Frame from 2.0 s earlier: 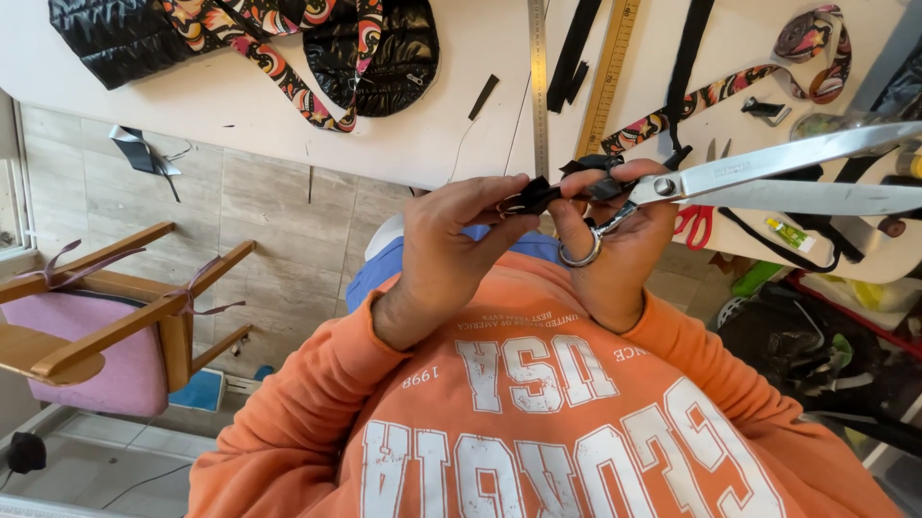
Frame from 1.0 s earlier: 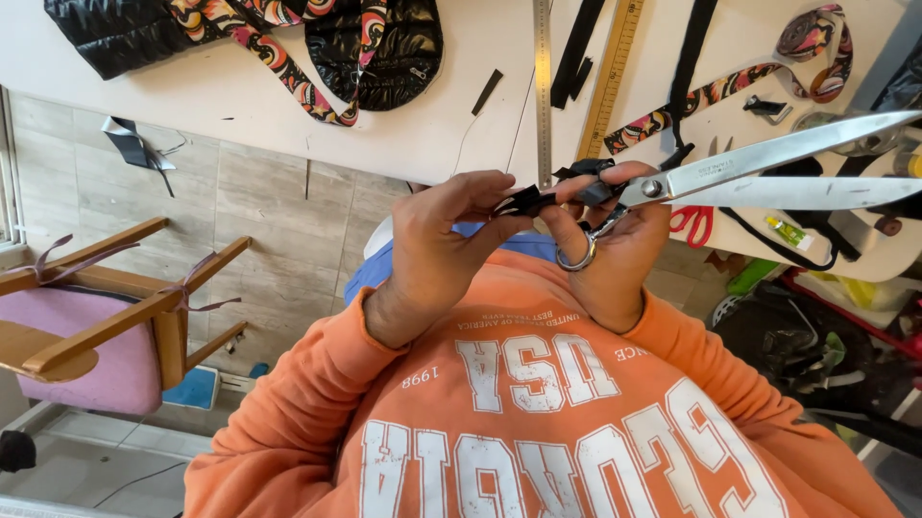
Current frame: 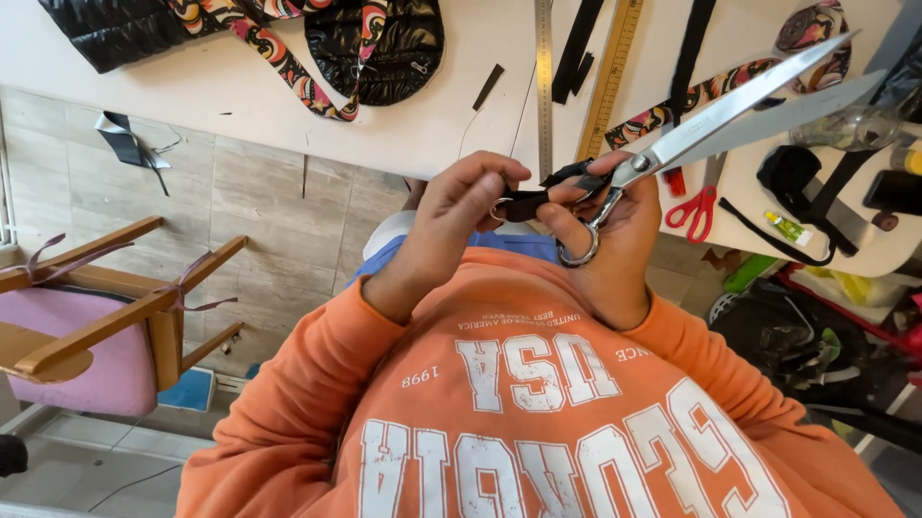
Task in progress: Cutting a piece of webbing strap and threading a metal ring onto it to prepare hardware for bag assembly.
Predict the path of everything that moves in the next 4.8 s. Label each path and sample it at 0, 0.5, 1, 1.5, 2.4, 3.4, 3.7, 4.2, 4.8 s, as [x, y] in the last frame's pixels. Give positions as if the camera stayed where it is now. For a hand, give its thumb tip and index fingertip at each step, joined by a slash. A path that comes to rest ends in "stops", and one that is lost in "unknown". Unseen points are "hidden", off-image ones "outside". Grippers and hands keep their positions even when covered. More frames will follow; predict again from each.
large silver tailor's shears: [684, 145] [627, 137] [541, 180] [540, 178] [537, 178] [539, 175] [556, 177] [637, 122] [641, 119]
black webbing loop with metal ring: [519, 204] [504, 171] [507, 155] [505, 158] [506, 164] [508, 170] [501, 163] [462, 173] [498, 174]
left hand: [492, 179]/[513, 178] [516, 166]/[513, 172] [527, 141]/[524, 154] [523, 143]/[520, 159] [527, 151]/[521, 169] [529, 159]/[524, 174] [523, 153]/[516, 169] [478, 172]/[479, 181] [522, 166]/[519, 173]
right hand: [541, 204]/[596, 172] [547, 214]/[572, 168] [522, 247]/[531, 222] [522, 239]/[531, 216] [522, 232]/[530, 218] [523, 226]/[534, 215] [530, 221]/[539, 213] [619, 165]/[647, 147] [518, 188]/[524, 165]

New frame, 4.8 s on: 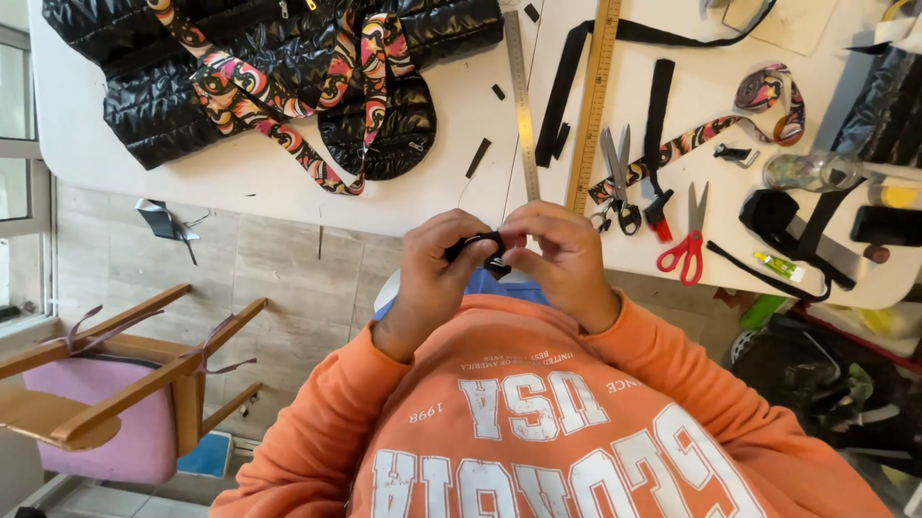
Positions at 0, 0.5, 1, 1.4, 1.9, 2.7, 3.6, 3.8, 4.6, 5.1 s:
black webbing loop with metal ring: [475, 245] [459, 237] [470, 228] [479, 229] [488, 243] [491, 241] [484, 248] [483, 249] [500, 250] [498, 250]
short black webbing piece: hidden [508, 237] [516, 251] [519, 252] [507, 261] [507, 257] [502, 262] [498, 268] [510, 262] [508, 255]
silver metal ring: hidden [492, 242] [501, 257] [504, 260] [493, 271] [492, 263] [488, 264] [482, 270] [494, 265] [486, 259]
left hand: [495, 237]/[494, 243] [458, 243]/[484, 210] [459, 253]/[479, 185] [482, 238]/[469, 186] [494, 237]/[494, 196] [487, 240]/[495, 231] [476, 232]/[482, 243] [473, 234]/[479, 245] [515, 278]/[504, 239] [512, 263]/[498, 242]
right hand: [494, 255]/[499, 235] [514, 230]/[518, 226] [519, 244]/[523, 242] [524, 244]/[526, 242] [504, 251]/[510, 249] [510, 247]/[517, 249] [507, 253]/[515, 254] [501, 258]/[511, 259] [515, 252]/[525, 252] [519, 251]/[530, 253]

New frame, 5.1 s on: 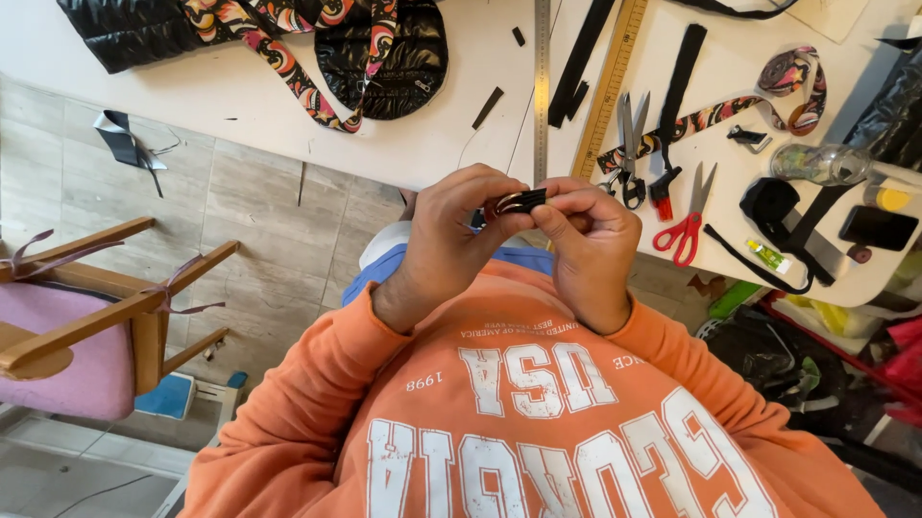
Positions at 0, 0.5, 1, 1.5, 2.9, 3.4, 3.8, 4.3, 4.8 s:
black webbing loop with metal ring: [520, 199] [521, 196] [526, 192] [530, 186] [529, 184] [503, 175] hidden hidden hidden
short black webbing piece: [530, 206] [531, 207] [534, 201] [537, 199] [540, 191] [566, 178] [564, 200] [466, 222] [311, 204]
silver metal ring: [506, 207] [510, 207] [514, 201] [521, 199] [527, 190] [551, 176] [550, 197] [422, 199] [296, 202]
left hand: [537, 212]/[526, 188] [540, 219]/[526, 181] [531, 204]/[527, 177] [522, 209]/[521, 166] [530, 202]/[531, 158] [502, 186]/[524, 169] [527, 205]/[537, 206] [466, 227]/[469, 199] [300, 215]/[303, 186]
right hand: [539, 203]/[550, 208] [539, 198]/[555, 207] [538, 192]/[552, 201] [551, 184]/[562, 173] [555, 182]/[562, 177] [581, 179]/[590, 177] [579, 200]/[586, 187] [483, 216]/[483, 197] [311, 208]/[321, 198]

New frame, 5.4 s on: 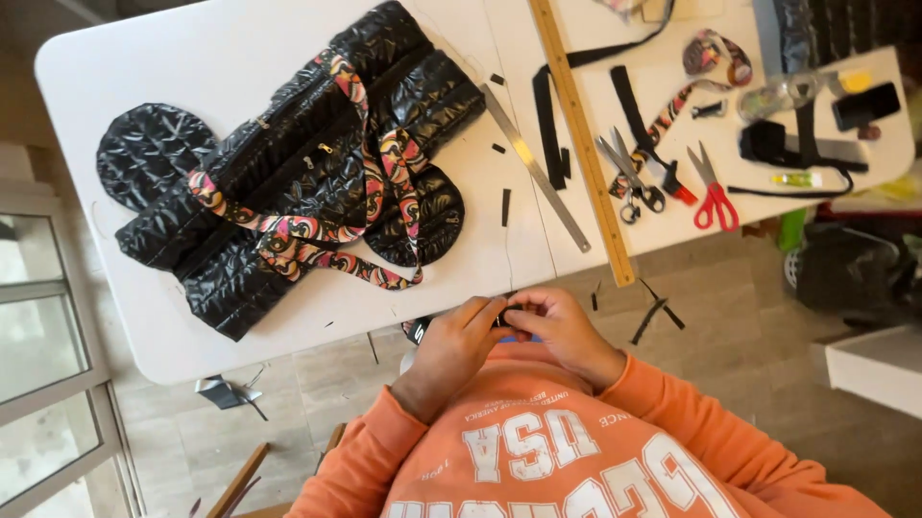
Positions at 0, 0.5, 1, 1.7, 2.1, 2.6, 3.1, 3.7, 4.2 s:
black webbing loop with metal ring: hidden [460, 289] [377, 354] outside outside outside outside outside outside
short black webbing piece: [507, 311] [549, 193] [424, 272] [176, 448] outside outside outside outside [162, 115]
silver metal ring: [452, 308] [469, 272] [370, 337] outside outside outside outside outside [114, 82]
left hand: [511, 328]/[506, 299] [480, 283]/[466, 270] [391, 333]/[386, 320] [144, 505]/[151, 496] outside outside outside outside outside
right hand: [505, 317]/[502, 310] [559, 193]/[554, 186] [428, 276]/[422, 276] [188, 457]/[175, 442] outside outside outside outside [158, 104]/[150, 111]

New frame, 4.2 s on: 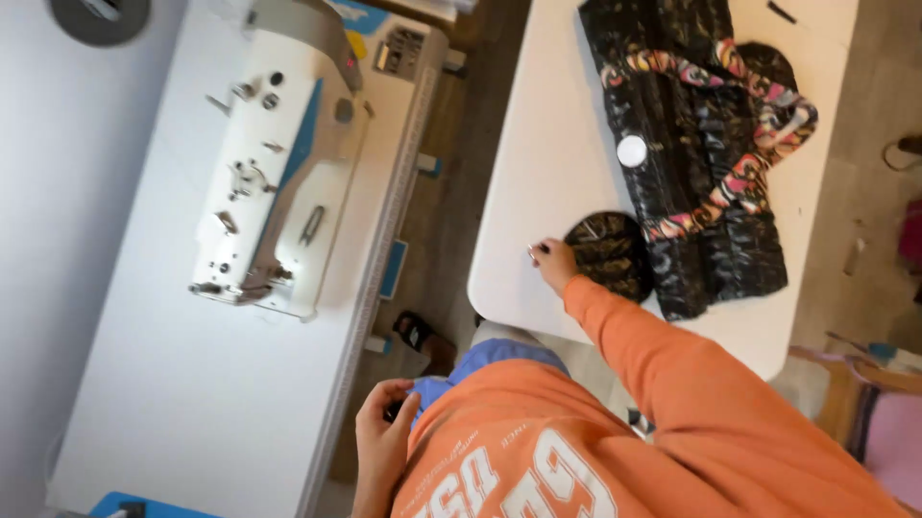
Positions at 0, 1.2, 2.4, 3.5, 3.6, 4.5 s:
black webbing loop with metal ring: [393, 410] [241, 28] [405, 70] [498, 238] [497, 241] [507, 242]
short black webbing piece: [543, 249] [529, 112] [528, 236] [577, 293] [556, 275] hidden
silver metal ring: [532, 253] hidden hidden [610, 300] stops
clear plastic bag of metal rings: hidden outside [462, 87] [545, 258] [541, 255] [532, 247]
left hand: [414, 396]/[414, 389] [252, 14]/[247, 14] [429, 65]/[432, 69] [515, 241]/[513, 235] [514, 244]/[512, 235] [520, 246]/[523, 234]
right hand: [531, 248]/[532, 258] [525, 115]/[518, 116] [522, 235]/[515, 233] [569, 282]/[565, 277] [547, 269]/[544, 261] [533, 256]/[537, 256]

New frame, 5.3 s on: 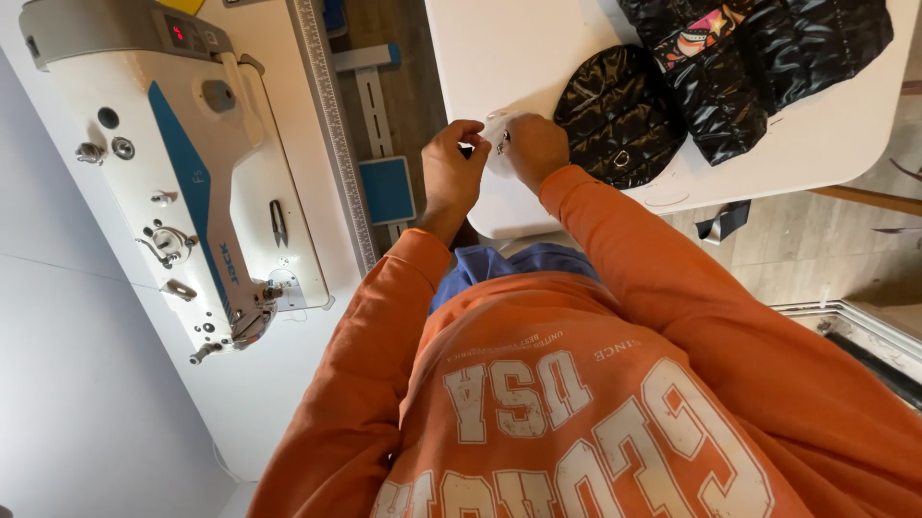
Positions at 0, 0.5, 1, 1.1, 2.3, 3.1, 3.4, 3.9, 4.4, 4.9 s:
black webbing loop with metal ring: [467, 148] [461, 148] hidden hidden [468, 230] [499, 199] [493, 201] [505, 199] [509, 201] [514, 218]
short black webbing piece: hidden hidden [538, 181] [526, 167] [573, 137] [601, 199] [597, 182] [581, 184] [564, 183] [567, 187]
clear plastic bag of metal rings: [500, 142] [500, 141] [519, 139] [512, 139] stops
silver metal D-ring: hidden hidden hidden hidden [539, 133] [560, 187] [560, 185] [567, 185] [568, 180] [561, 182]
left hand: [485, 145]/[481, 128] [476, 139]/[477, 122] [497, 162]/[513, 157] [486, 164]/[502, 159] [427, 204]/[504, 168] [538, 187]/[546, 194] [534, 185]/[541, 192] [546, 179]/[553, 181] [547, 175]/[555, 180] [546, 184]/[543, 184]
right hand: [512, 141]/[514, 141] [505, 143]/[514, 137] [532, 177]/[527, 172] [524, 166]/[520, 163] [540, 131]/[547, 129] [599, 195]/[593, 176] [577, 196]/[581, 175] [561, 195]/[568, 182] [578, 183]/[586, 167] [559, 221]/[598, 194]

